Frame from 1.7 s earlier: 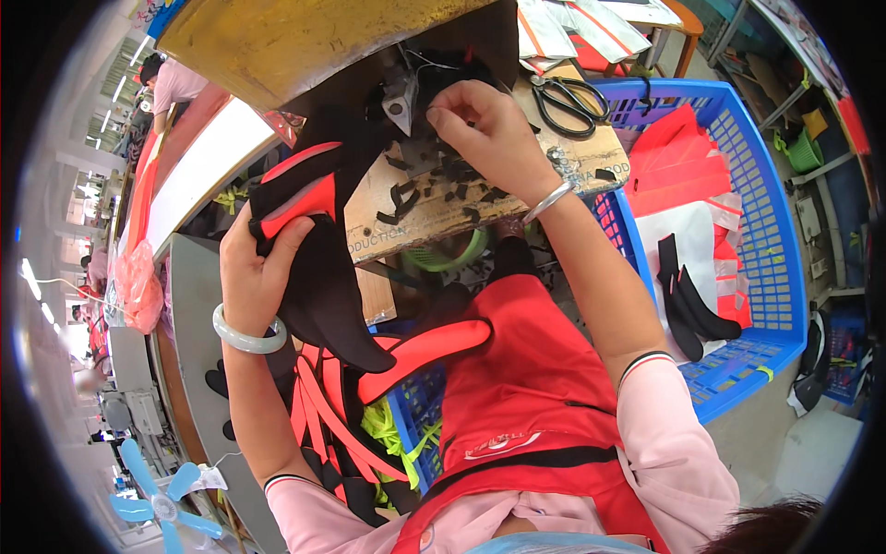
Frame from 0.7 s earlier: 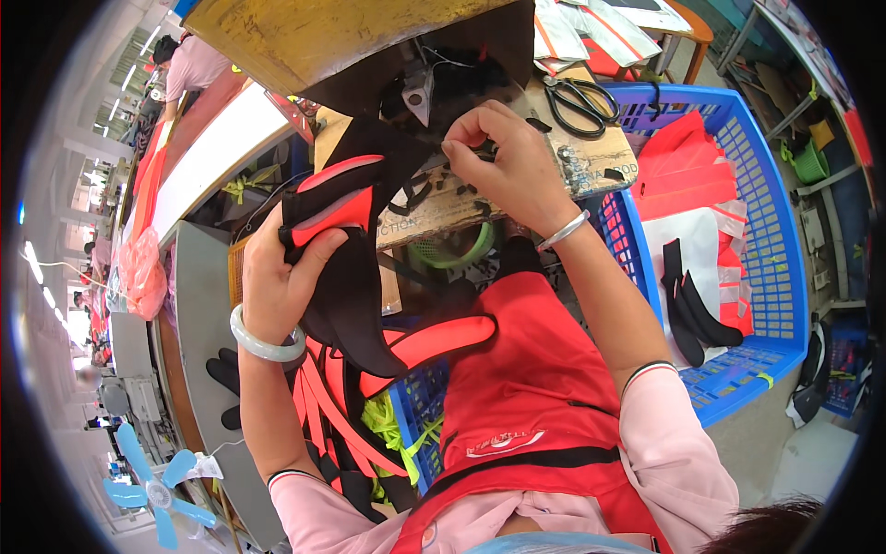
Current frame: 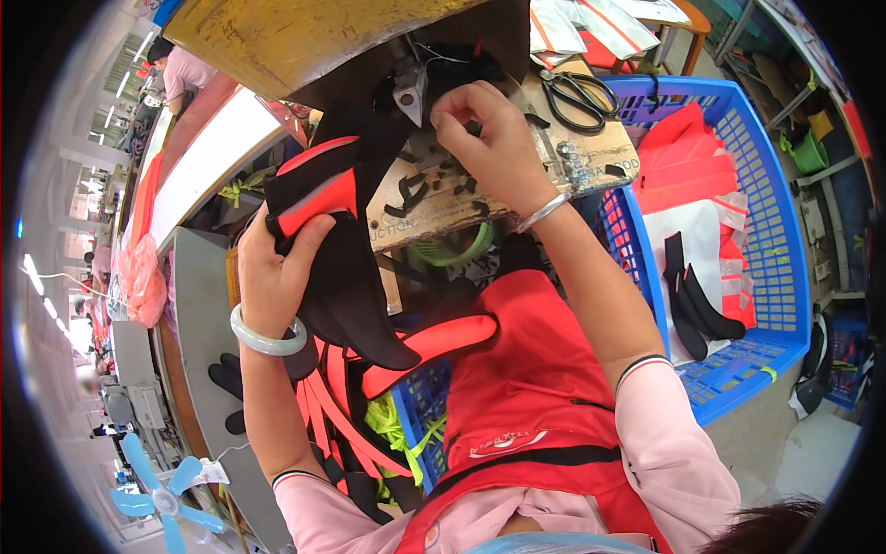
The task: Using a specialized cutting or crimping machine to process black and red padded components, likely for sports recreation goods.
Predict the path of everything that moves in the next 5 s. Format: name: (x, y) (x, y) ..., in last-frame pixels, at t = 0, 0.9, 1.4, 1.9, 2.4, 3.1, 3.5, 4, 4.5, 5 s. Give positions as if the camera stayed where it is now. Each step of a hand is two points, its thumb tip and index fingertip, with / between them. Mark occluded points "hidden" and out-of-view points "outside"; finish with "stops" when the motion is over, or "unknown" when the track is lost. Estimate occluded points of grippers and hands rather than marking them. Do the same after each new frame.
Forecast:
bundle of black and red padded strips: (336, 235) (706, 293) (750, 288) hidden hidden hidden hidden hidden hidden hidden
chain of black and red padded strips: (335, 399) (335, 399) (335, 399) (335, 399) (335, 399) (203, 444) (377, 410) (444, 394) (458, 402) (428, 367)
left hand: (327, 220)/(313, 191) (463, 385)/(452, 306) (413, 378)/(385, 349) (406, 383)/(390, 354) (399, 398)/(365, 379) (230, 437)/(195, 441) (415, 431)/(380, 410) (490, 446)/(475, 417) (446, 425)/(403, 410) (338, 434)/(348, 405)
right hand: (438, 120)/(441, 118) (721, 304)/(726, 271) (745, 308)/(758, 286) (635, 283)/(636, 265) (460, 383)/(425, 358) (392, 449)/(353, 422) (405, 495)/(371, 486) (501, 401)/(503, 401) (507, 443)/(497, 428) (572, 328)/(565, 314)

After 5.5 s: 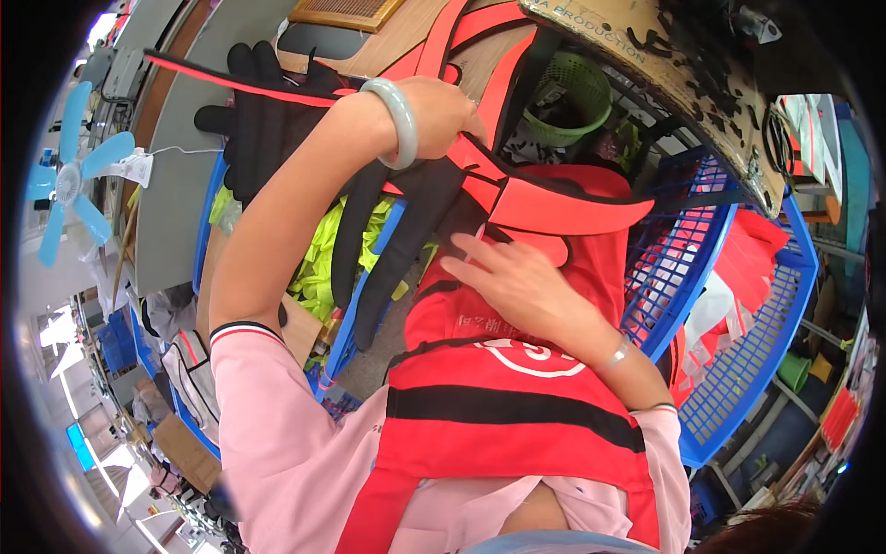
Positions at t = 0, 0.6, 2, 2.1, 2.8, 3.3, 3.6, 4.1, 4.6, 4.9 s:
chain of black and red padded strips: (485, 187) (456, 172) (643, 67) (640, 65) (642, 67) (638, 69) (640, 109) (682, 145) (649, 94) (645, 86)
left hand: (441, 135)/(467, 141) (430, 95)/(453, 81) (702, 50)/(689, 32) (709, 45)/(689, 29) (706, 26)/(691, 15) (691, 24)/(677, 17) (649, 71)/(703, 29) (679, 90)/(708, 86) (689, 29)/(670, 32) (684, 13)/(667, 13)
right hand: (487, 282)/(469, 265) (421, 265)/(397, 250) (740, 74)/(734, 73) (738, 60)/(729, 63) (745, 41)/(730, 43) (707, 106)/(712, 94) (691, 133)/(701, 123) (758, 158)/(758, 151) (744, 78)/(741, 81) (743, 62)/(733, 61)

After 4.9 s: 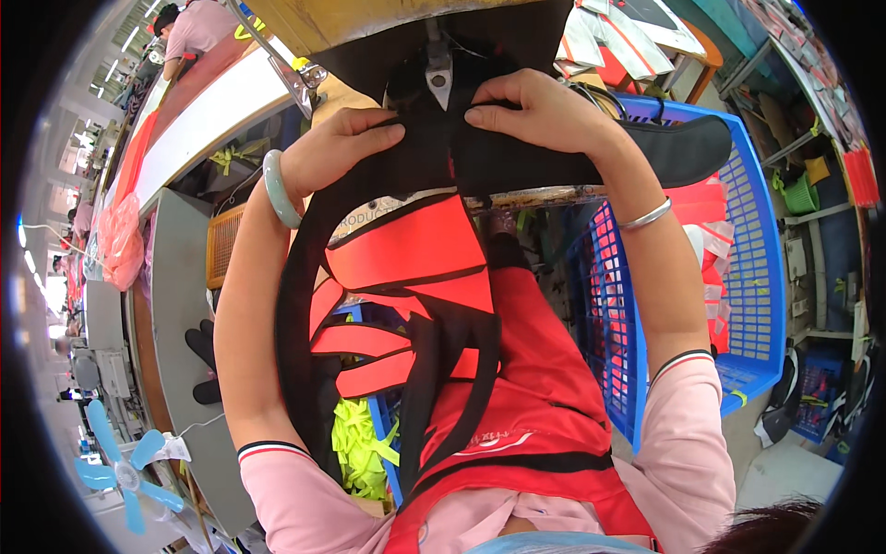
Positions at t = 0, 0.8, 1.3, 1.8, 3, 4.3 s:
chain of black and red padded strips: (422, 235) (446, 262) (459, 311) (433, 280) (426, 206) (410, 394)
left hand: (400, 134)/(404, 130) (383, 213)/(395, 215) (423, 282)/(402, 273) (398, 252)/(393, 217) (376, 126)/(353, 120) (320, 430)/(348, 404)
right hand: (470, 120)/(476, 113) (501, 137)/(508, 126) (518, 264)/(506, 238) (510, 220)/(513, 184) (475, 111)/(482, 92) (409, 305)/(412, 314)

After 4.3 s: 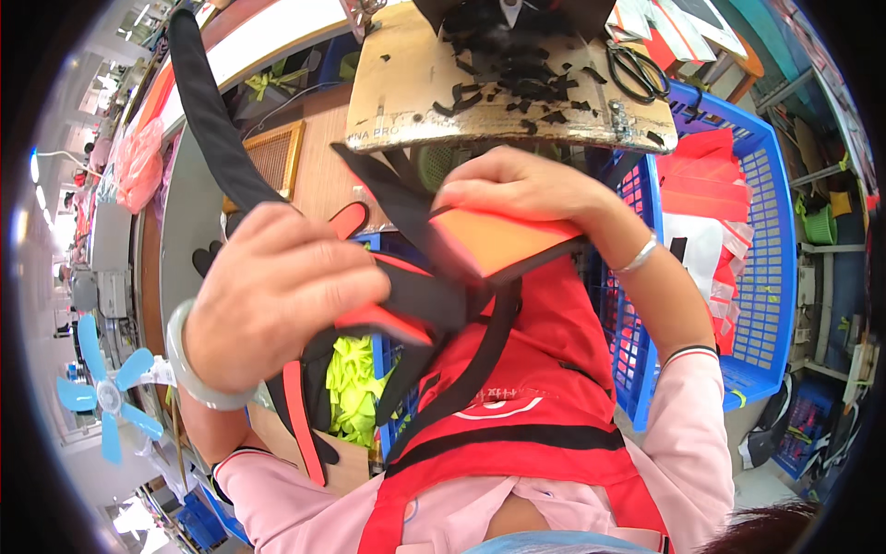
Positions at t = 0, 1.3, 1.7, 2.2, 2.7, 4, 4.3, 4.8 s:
chain of black and red padded strips: (436, 291) (479, 306) (513, 253) (484, 142) (471, 133) (518, 218) (505, 235) (517, 240)
small stack of red padded strips: hidden (634, 345) (671, 248) (618, 73) (605, 51) (650, 155) (651, 182) (670, 213)
left hand: (330, 314)/(371, 280) (434, 351)/(465, 339) (493, 248)/(504, 229) (438, 84)/(438, 62) (440, 63)/(435, 41) (431, 274)/(450, 250) (418, 318)/(423, 291) (514, 276)/(516, 252)
right hand: (448, 200)/(445, 219) (596, 272)/(609, 266) (625, 202)/(641, 202) (562, 56)/(580, 67) (561, 37)/(573, 45) (598, 105)/(610, 109) (597, 118)/(612, 127) (628, 155)/(633, 147)

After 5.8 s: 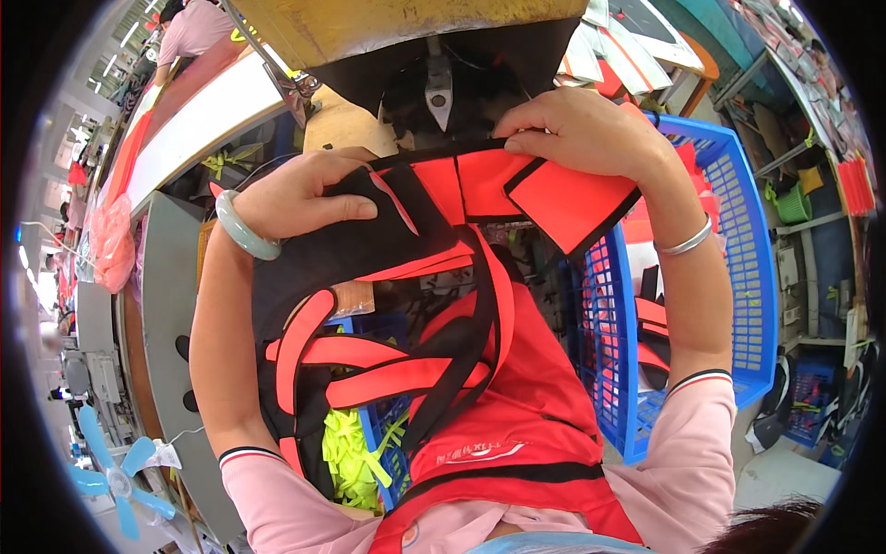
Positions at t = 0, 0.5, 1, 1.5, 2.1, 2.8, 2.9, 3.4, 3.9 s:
chain of black and red padded strips: (422, 235) (419, 220) (416, 217) (384, 272) (366, 325) (381, 303) (386, 282) (396, 227) (397, 219)
small stack of red padded strips: (574, 197) (565, 167) (554, 156) (658, 269) (655, 339) stops
left hand: (371, 214)/(371, 184) (365, 179)/(334, 167) (368, 169)/(329, 163) (325, 267)/(322, 233) (308, 319)/(310, 295) (310, 249)/(328, 230) (315, 224)/(331, 210) (328, 168)/(342, 156) (330, 136)/(350, 127)
right hand: (519, 140)/(508, 135) (512, 113)/(506, 105) (506, 105)/(503, 98) (647, 229)/(649, 227) (449, 304)/(436, 273) (534, 236)/(521, 217) (532, 217)/(521, 198) (518, 151)/(509, 136) (523, 133)/(516, 123)

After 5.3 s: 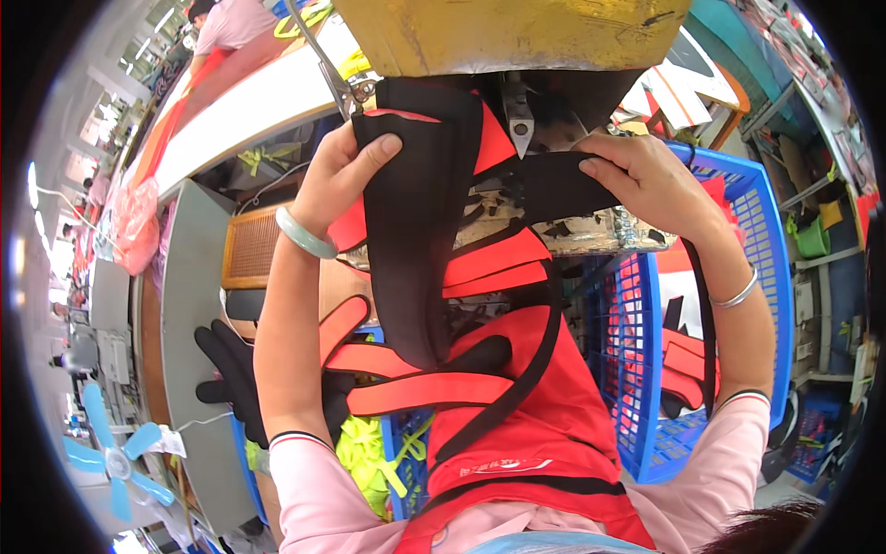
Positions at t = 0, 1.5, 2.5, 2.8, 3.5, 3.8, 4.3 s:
chain of black and red padded strips: (443, 235) (496, 345) (456, 277) (454, 251) (462, 223) (462, 227) (424, 256)
red and black padded strip: hidden (662, 270) (628, 252) (609, 216) (604, 188) (602, 195) (556, 383)
left hand: (393, 140)/(404, 132) (473, 341)/(481, 311) (418, 271)/(425, 234) (413, 219)/(416, 179) (403, 191)/(403, 141) (401, 189)/(400, 141) (361, 227)/(360, 179)
right hand: (589, 164)/(579, 149) (644, 256)/(633, 226) (584, 244)/(595, 206) (569, 197)/(579, 169) (561, 168)/(576, 142) (565, 168)/(578, 144) (499, 381)/(501, 361)

